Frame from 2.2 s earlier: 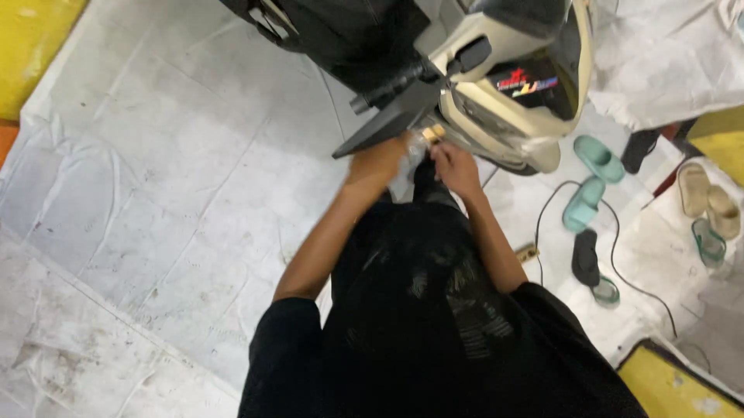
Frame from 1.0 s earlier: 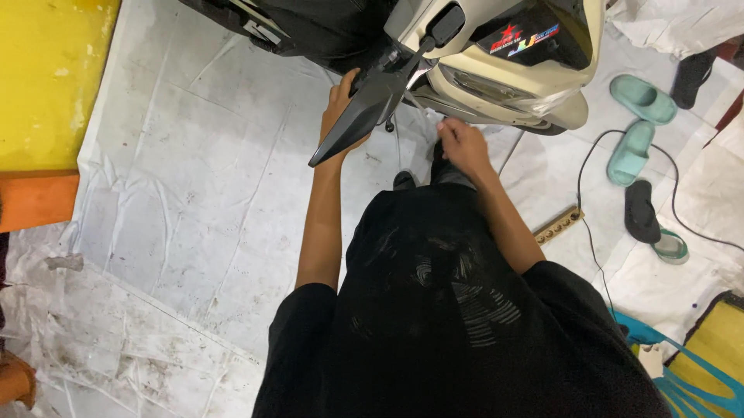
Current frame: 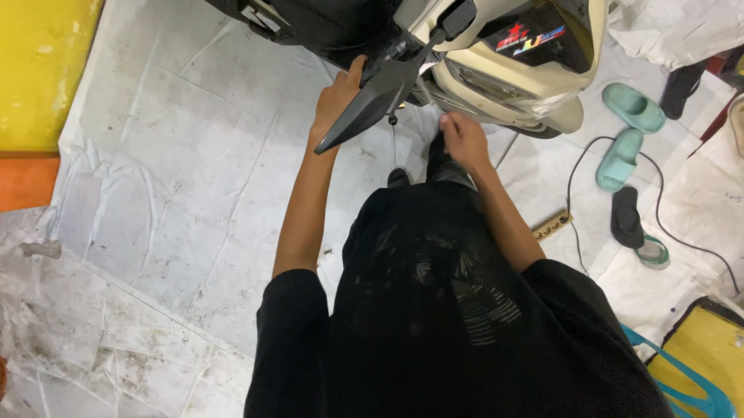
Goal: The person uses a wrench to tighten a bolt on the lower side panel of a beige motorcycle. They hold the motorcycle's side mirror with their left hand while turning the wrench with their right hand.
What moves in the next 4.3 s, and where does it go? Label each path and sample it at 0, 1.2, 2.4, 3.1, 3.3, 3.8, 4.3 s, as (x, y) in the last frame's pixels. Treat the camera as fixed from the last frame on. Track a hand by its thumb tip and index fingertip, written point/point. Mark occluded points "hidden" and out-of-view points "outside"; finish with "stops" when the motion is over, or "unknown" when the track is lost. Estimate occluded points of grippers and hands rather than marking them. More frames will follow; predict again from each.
slim silver wrench-like tool: (432, 104) (432, 106) (424, 110) (420, 108) (411, 127) (415, 123) (424, 105)
left hand: (366, 91)/(362, 58) (380, 100)/(353, 76) (382, 106)/(349, 77) (380, 106)/(355, 80) (381, 107)/(361, 86) (382, 107)/(359, 78) (381, 105)/(350, 73)
right hand: (445, 118)/(444, 131) (440, 121)/(440, 133) (433, 126)/(438, 134) (429, 124)/(432, 129) (424, 131)/(428, 135) (423, 132)/(425, 139) (430, 125)/(433, 131)

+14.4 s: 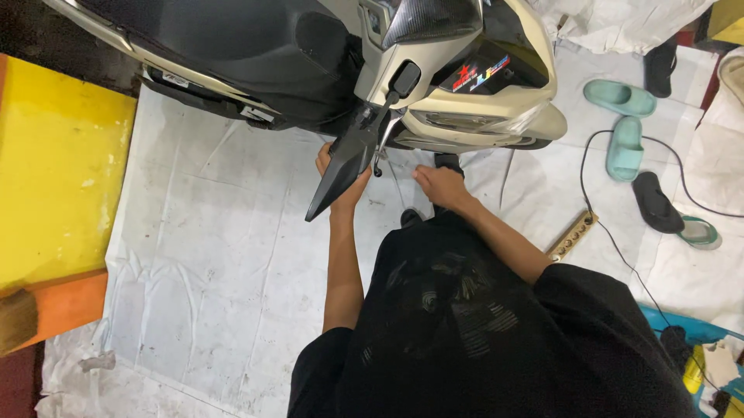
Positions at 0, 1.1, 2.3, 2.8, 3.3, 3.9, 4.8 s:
slim silver wrench-like tool: (405, 167) (412, 152) (407, 164) (412, 155) (413, 144) (405, 165) (415, 167)
right hand: (415, 170)/(422, 180) (420, 162)/(427, 170) (419, 172)/(427, 180) (420, 166)/(425, 175) (419, 161)/(421, 168) (418, 166)/(418, 168) (434, 171)/(434, 175)

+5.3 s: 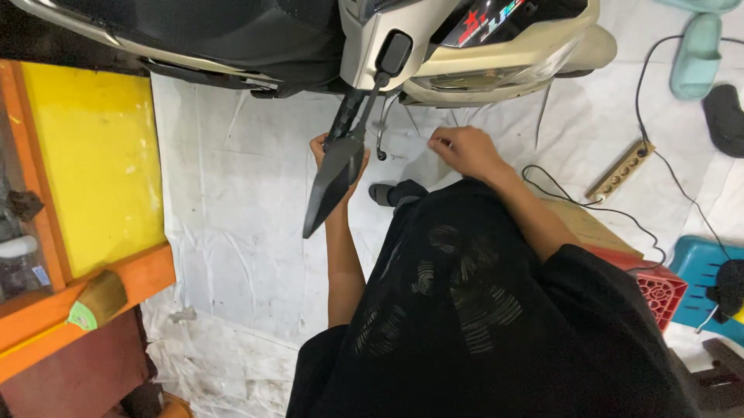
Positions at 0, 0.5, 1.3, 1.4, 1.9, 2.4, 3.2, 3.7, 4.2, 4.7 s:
slim silver wrench-like tool: (416, 136) (435, 115) (429, 124) (431, 110) (423, 134) (413, 140) (414, 133) (406, 134) (411, 140) (421, 119)
right hand: (436, 145)/(437, 147) (452, 130)/(451, 130) (442, 138)/(443, 139) (446, 127)/(446, 128) (439, 138)/(439, 138) (436, 137)/(435, 140) (434, 133)/(433, 135) (431, 136)/(430, 140) (431, 142)/(432, 144) (437, 132)/(439, 134)

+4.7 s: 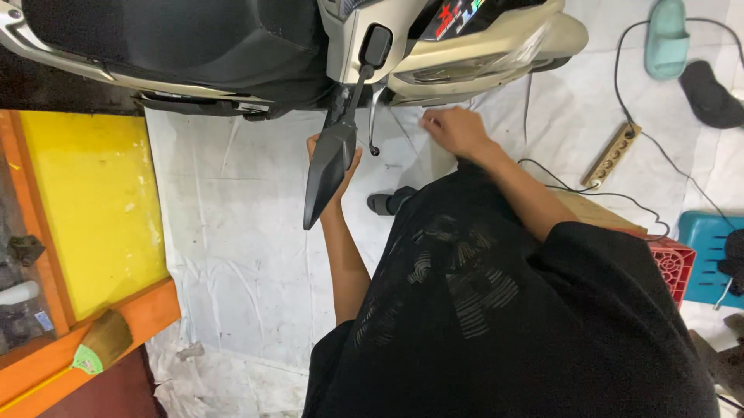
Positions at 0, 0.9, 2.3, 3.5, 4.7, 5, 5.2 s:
slim silver wrench-like tool: (408, 117) (413, 109) (410, 120) (414, 113) (411, 130) (409, 134) (413, 109)
left hand: (361, 147)/(331, 136) (363, 148)/(335, 139) (362, 149)/(334, 139) (365, 151)/(345, 145) (365, 150)/(342, 142) (365, 150)/(344, 143) (367, 150)/(348, 146)

